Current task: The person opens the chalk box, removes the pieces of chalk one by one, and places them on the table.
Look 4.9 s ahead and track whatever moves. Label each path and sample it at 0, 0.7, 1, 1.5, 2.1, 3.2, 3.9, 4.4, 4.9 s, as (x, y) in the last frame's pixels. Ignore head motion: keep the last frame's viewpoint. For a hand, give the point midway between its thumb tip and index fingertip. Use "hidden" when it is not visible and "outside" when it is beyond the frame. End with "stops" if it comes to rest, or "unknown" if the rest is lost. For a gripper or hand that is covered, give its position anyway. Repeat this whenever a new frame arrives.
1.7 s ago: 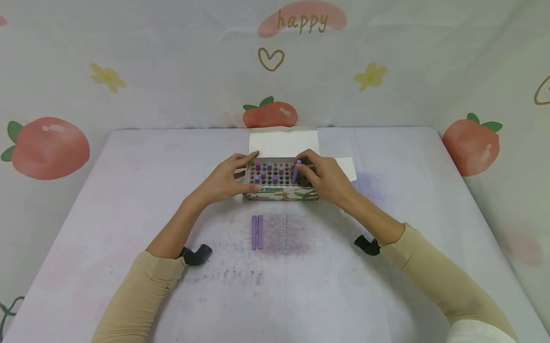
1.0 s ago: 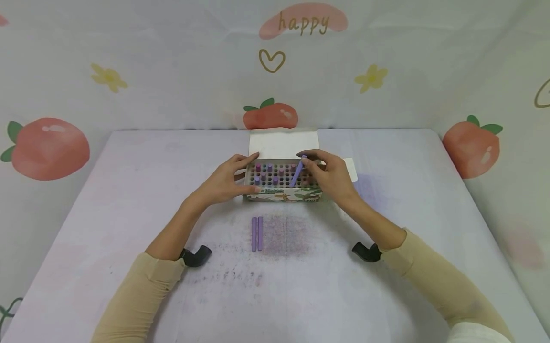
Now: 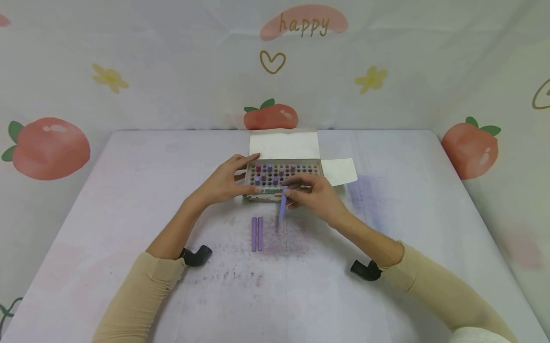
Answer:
periwinkle chalk stick: (283, 205) (276, 222) (273, 230) (270, 233) (265, 232) stops
right hand: (281, 191) (272, 206) (268, 214) (268, 218) (268, 219) (285, 185) (293, 166) (291, 167) (290, 170)

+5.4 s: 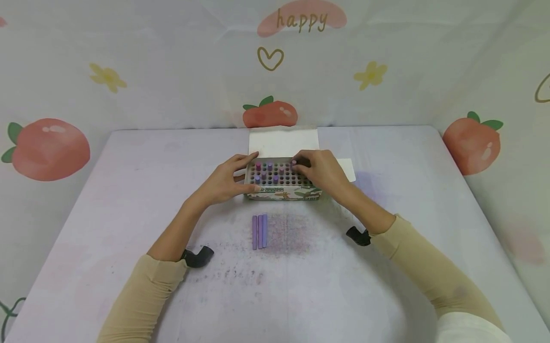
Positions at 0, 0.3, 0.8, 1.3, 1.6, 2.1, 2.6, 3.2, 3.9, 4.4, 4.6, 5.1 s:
pink chalk stick: (294, 163) (293, 161) (296, 159) (298, 159) (296, 165) (294, 177) (289, 192) (283, 210) (276, 224) (275, 231) (273, 232) (269, 233)
right hand: (289, 167) (289, 164) (293, 155) (295, 152) (294, 154) (293, 163) (285, 179) (279, 197) (273, 210) (272, 218) stops

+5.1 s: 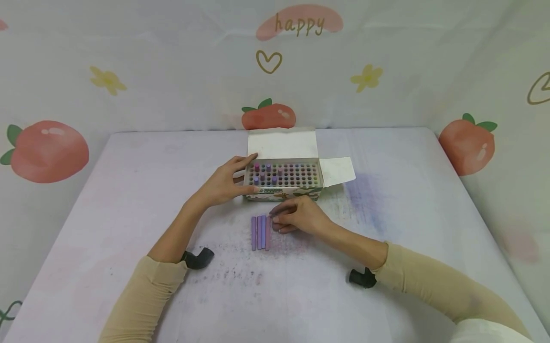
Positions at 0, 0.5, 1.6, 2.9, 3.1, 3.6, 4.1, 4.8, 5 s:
pink chalk stick: (280, 173) (280, 173) (280, 173) (280, 172) (280, 172) (281, 170) (282, 164) (285, 160) (286, 161)
right hand: (270, 219) (273, 206) (285, 168) (277, 175) (277, 175) (277, 173) (277, 166) (280, 156) (281, 156)

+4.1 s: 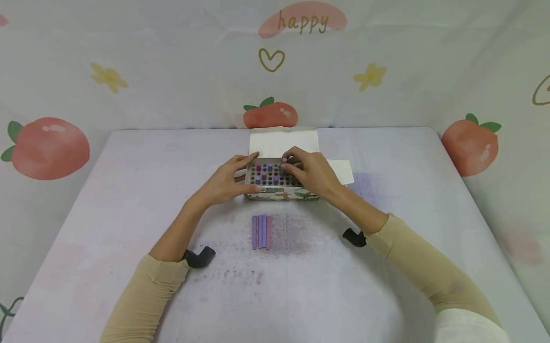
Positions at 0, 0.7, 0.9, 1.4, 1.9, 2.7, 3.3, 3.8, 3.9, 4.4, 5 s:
pink chalk stick: (284, 163) (287, 159) (288, 160) (287, 174) (285, 193) (282, 215) (279, 227) (277, 231) stops
right hand: (279, 165) (282, 155) (282, 155) (284, 163) (282, 181) (280, 202) (275, 213) (273, 218) (273, 219) (274, 219) (272, 210)

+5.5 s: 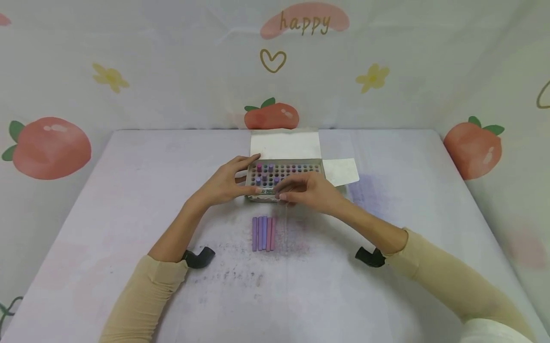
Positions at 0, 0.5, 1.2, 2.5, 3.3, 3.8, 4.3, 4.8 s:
deep purple chalk stick: (277, 179) (277, 179) (277, 179) (277, 177) (281, 171) (282, 171) (286, 177) (286, 195)
right hand: (276, 196) (276, 181) (276, 181) (273, 180) (276, 168) (279, 163) (283, 167) (284, 183)

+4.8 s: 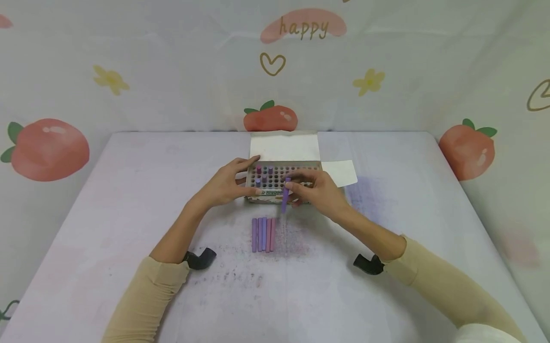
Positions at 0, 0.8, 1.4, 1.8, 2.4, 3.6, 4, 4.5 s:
deep purple chalk stick: (285, 195) (284, 221) (282, 230) (279, 234) stops
right hand: (283, 184) (279, 208) (280, 216) (279, 220) (279, 211) (273, 164) (271, 164) (270, 168)

